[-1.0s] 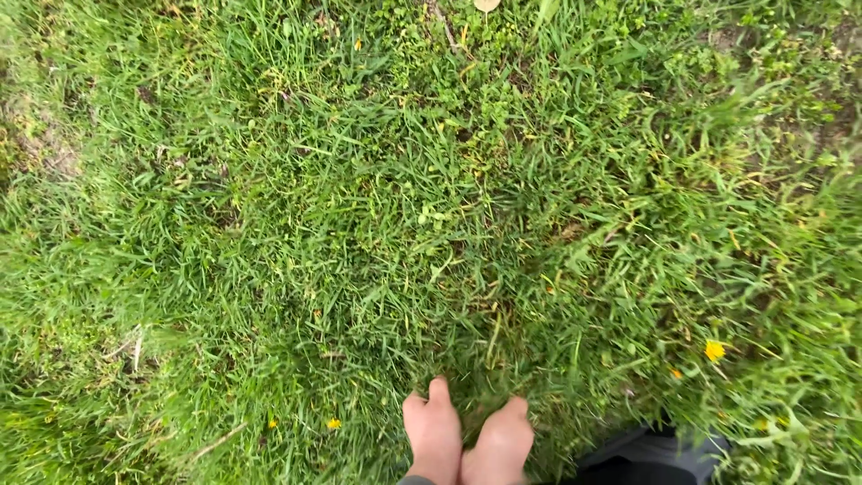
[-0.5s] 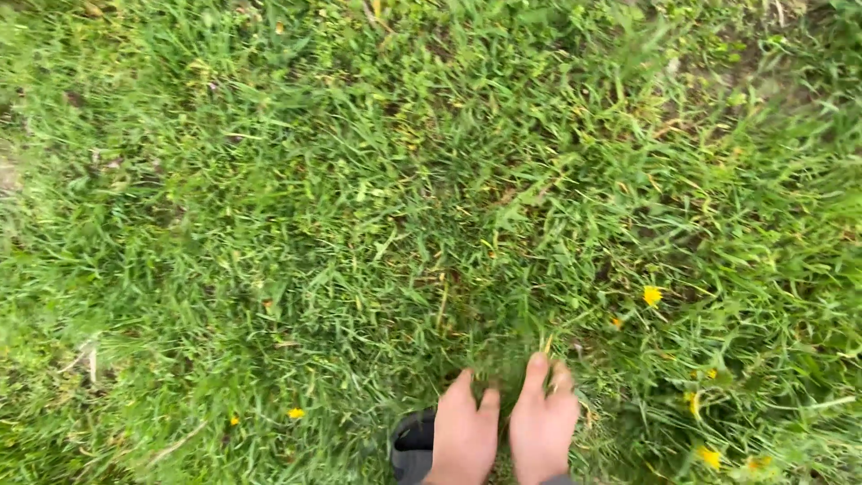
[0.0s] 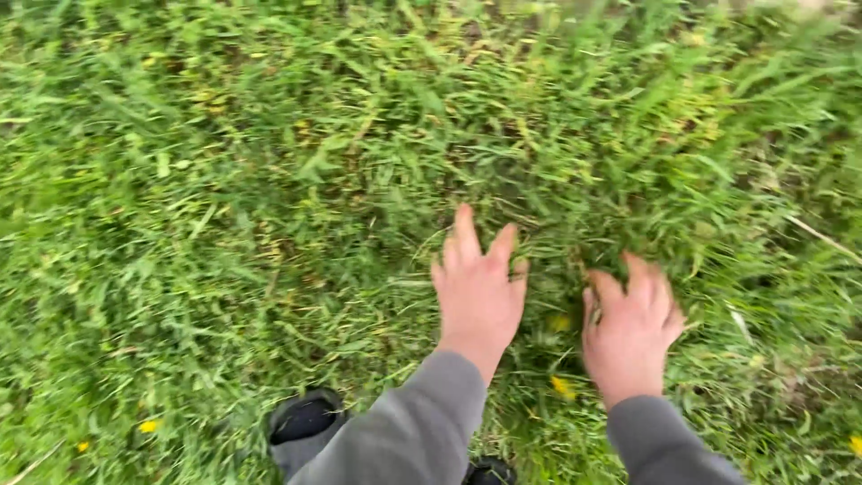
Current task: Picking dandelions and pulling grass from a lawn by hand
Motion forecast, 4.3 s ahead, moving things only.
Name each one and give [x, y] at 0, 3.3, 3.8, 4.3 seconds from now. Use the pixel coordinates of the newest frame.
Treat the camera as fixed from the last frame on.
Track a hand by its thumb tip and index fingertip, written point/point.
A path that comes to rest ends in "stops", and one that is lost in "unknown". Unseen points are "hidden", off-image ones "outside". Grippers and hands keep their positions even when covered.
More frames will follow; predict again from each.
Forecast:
left hand: [519, 271]/[509, 230] outside outside unknown
right hand: [595, 293]/[597, 271] outside unknown

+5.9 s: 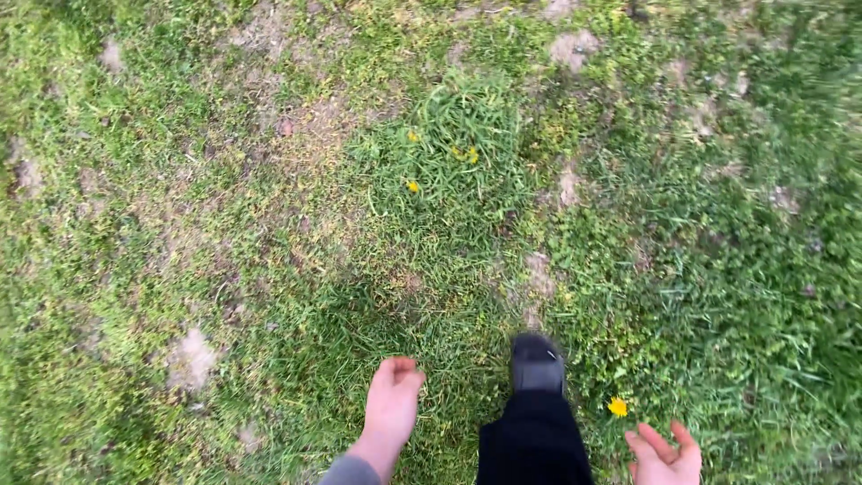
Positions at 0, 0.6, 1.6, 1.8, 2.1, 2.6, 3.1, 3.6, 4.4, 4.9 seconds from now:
left hand: [420, 377]/[418, 363] outside outside outside outside outside outside outside outside outside
right hand: [629, 433]/[672, 425] outside outside outside outside outside outside outside outside outside

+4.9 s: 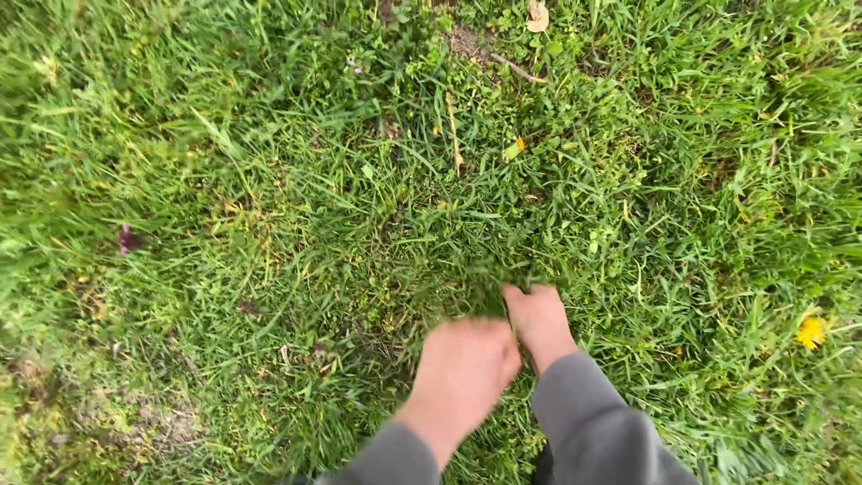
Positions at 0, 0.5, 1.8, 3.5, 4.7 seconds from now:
left hand: [503, 342]/[490, 361] [536, 281]/[506, 244] [472, 328]/[460, 308] [507, 335]/[503, 372] [423, 427]/[400, 418]
right hand: [502, 291]/[505, 310] [545, 362]/[570, 357] [517, 323]/[511, 361] [499, 398]/[507, 390] [491, 353]/[483, 371]

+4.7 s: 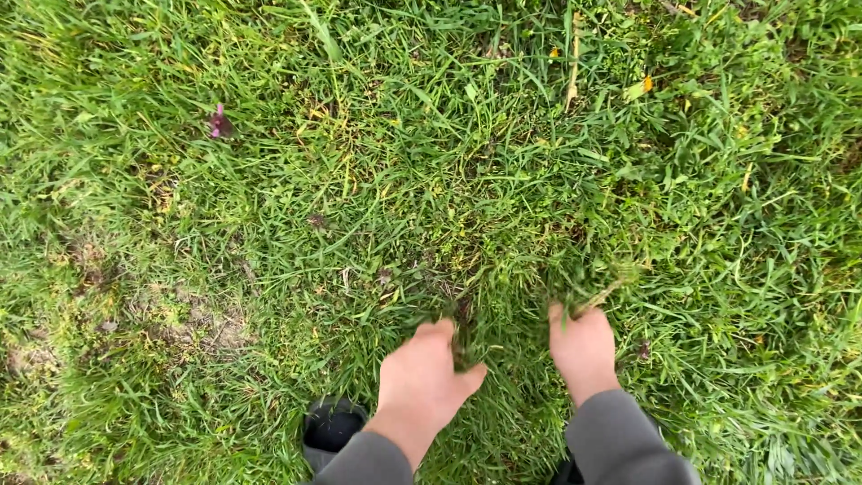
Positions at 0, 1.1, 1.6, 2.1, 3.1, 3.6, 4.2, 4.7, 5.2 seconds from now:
left hand: [485, 372]/[460, 360] [526, 366]/[521, 389] [601, 275]/[559, 283] [582, 303]/[570, 298] [622, 317]/[612, 334] [604, 315]/[597, 311] [608, 257]/[575, 270] [610, 348]/[606, 377] [622, 257]/[568, 262]
right hand: [556, 313]/[545, 330] [520, 381]/[509, 388] [566, 327]/[572, 341] [604, 405]/[617, 436] [664, 376]/[676, 403] [691, 329]/[679, 330] [624, 322]/[634, 354] [602, 276]/[606, 311] [607, 281]/[614, 316]

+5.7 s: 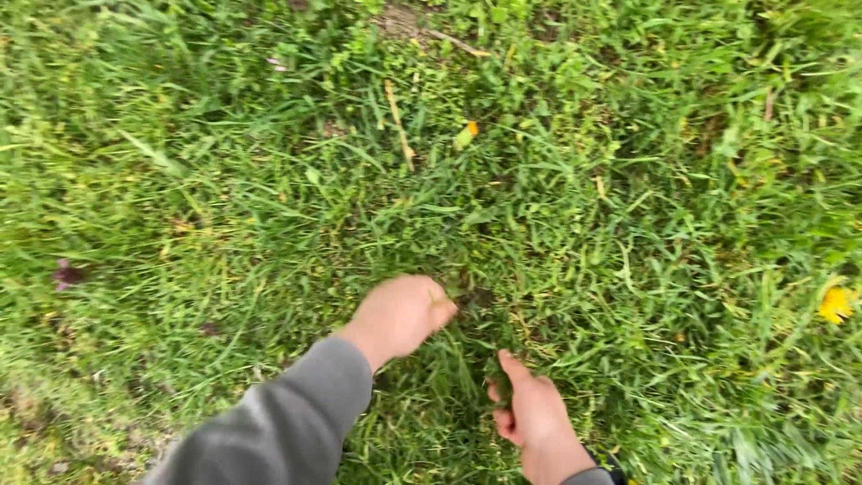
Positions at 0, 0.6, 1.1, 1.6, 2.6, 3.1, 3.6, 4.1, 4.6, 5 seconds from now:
clump of torn green grass: hidden hidden hidden [387, 468] outside outside [285, 462] [293, 470] [329, 440] [313, 447]
left hand: [455, 314]/[427, 333] [386, 301]/[370, 311] [388, 317]/[382, 340] [353, 436]/[349, 466] [275, 449]/[253, 475] [279, 442]/[291, 453] [247, 433]/[237, 478] [275, 440]/[275, 460] [291, 430]/[310, 436] [278, 467]/[307, 465]
right hand: [493, 336]/[483, 383] [398, 325]/[415, 338] [453, 443]/[466, 467] [416, 452]/[422, 480] outside [290, 432]/[305, 442] [306, 435]/[340, 435] [268, 410]/[306, 417] [305, 396]/[342, 388] [302, 437]/[351, 432]

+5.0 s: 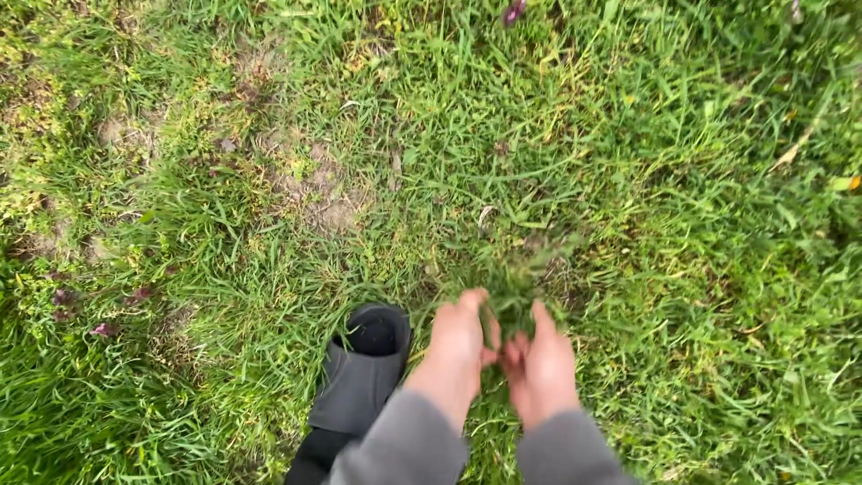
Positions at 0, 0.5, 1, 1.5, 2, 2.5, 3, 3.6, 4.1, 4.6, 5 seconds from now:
clump of torn green grass: [509, 307] [495, 320] [503, 338] [492, 360] [500, 362] [512, 406] [510, 345] [523, 352] [511, 320] [507, 341] [489, 360]
left hand: [492, 300]/[485, 317] [485, 309]/[462, 321] [491, 357]/[481, 370] [484, 373]/[469, 340] [478, 364]/[470, 368] [507, 391]/[497, 403] [549, 305]/[496, 305] [510, 303]/[501, 328] [542, 260]/[481, 272] [516, 278]/[490, 283] [505, 274]/[497, 283]
right hand: [519, 293]/[524, 321] [510, 340]/[509, 357] [519, 371]/[512, 399] [495, 369]/[492, 388] [519, 367]/[525, 394] [542, 420]/[547, 457] [533, 329]/[525, 349] [542, 299]/[549, 351] [529, 326]/[520, 345] [520, 378]/[533, 401] [503, 383]/[489, 390]

